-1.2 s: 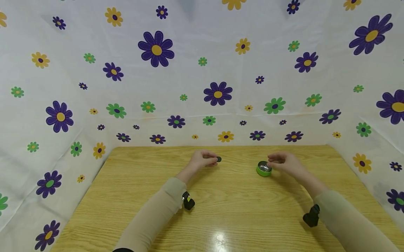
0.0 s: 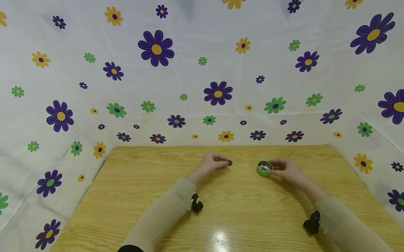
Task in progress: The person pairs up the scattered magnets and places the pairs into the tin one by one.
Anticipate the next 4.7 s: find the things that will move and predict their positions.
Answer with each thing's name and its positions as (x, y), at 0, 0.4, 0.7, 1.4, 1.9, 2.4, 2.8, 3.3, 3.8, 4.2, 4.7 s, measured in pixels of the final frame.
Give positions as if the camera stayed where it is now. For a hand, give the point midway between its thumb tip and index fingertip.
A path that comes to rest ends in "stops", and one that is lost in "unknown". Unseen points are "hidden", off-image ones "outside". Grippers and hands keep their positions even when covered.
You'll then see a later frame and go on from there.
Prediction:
small dark round magnet pair: (230, 163) (235, 160) (240, 158) (251, 158) (258, 159) (264, 163) (263, 164) (264, 165) hidden hidden hidden
left hand: (229, 160) (234, 158) (239, 156) (250, 156) (256, 158) (262, 161) (262, 162) (263, 163) (261, 161) (255, 159) (243, 154)

